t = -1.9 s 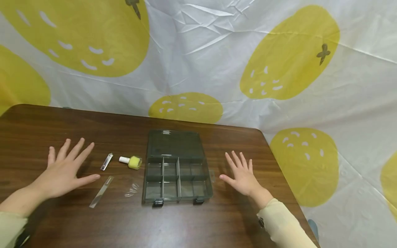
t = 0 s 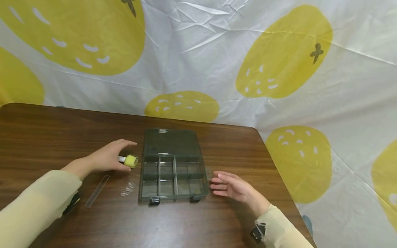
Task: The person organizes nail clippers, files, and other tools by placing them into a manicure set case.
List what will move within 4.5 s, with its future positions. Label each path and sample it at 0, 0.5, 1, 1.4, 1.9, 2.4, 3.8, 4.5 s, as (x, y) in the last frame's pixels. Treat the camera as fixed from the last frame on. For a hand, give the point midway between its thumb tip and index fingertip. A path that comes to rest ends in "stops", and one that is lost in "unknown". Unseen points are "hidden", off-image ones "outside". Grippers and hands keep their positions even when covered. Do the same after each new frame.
yellow nail polish bottle: (128, 161) (129, 161) (129, 160) (128, 160) (127, 157) (133, 154) (164, 150) (182, 156)
left hand: (141, 155) (140, 158) (139, 160) (137, 160) (137, 158) (144, 155) (171, 150) (188, 157)
right hand: (216, 171) (213, 176) (210, 182) stops

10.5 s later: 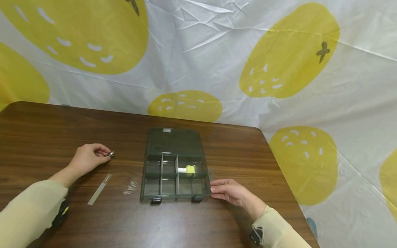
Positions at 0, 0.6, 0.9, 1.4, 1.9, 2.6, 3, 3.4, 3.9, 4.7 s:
silver nail clipper: (110, 155) (114, 150) (120, 148) (138, 146) (155, 150) (171, 153) (173, 155) (169, 168) stops
left hand: (118, 154) (122, 150) (127, 148) (143, 146) (158, 150) (174, 153) (176, 154) (175, 153) (163, 149) (136, 153)

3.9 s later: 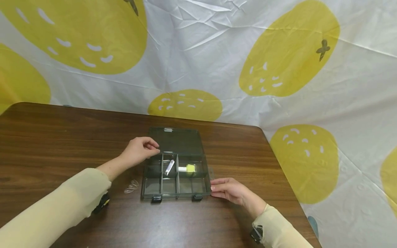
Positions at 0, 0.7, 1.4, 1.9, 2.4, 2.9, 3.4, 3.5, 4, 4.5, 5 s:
clear glass nail file: (101, 188) (101, 188) (101, 188) (104, 186) (105, 182) (106, 179) (115, 172) (118, 170) (132, 164) (145, 165) (159, 165)
left hand: (163, 148) (136, 152) (115, 173) (116, 182) (114, 176) (115, 173) (122, 166) (124, 164) (138, 160) (151, 160) (163, 161)

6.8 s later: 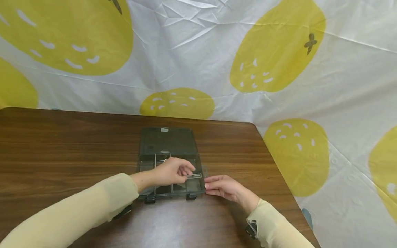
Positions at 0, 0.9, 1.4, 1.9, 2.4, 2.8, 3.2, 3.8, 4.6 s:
clear glass nail file: (190, 177) (187, 188) stops
clear false nail tip: (129, 184) (129, 184) (129, 184) (129, 184) (129, 184) (129, 184) (129, 184) (129, 176) (142, 172)
left hand: (193, 172) (193, 170) (175, 163) (154, 163) (136, 169) (135, 176) (134, 177) (134, 170) (146, 166)

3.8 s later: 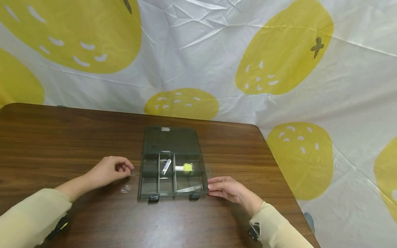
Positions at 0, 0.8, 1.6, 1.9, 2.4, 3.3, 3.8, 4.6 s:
clear false nail tip: (133, 175) (147, 171) (164, 176) (164, 179) (164, 185) stops
left hand: (138, 169) (151, 165) (166, 170) (170, 171) (165, 169) (136, 176) (137, 180) (137, 177)

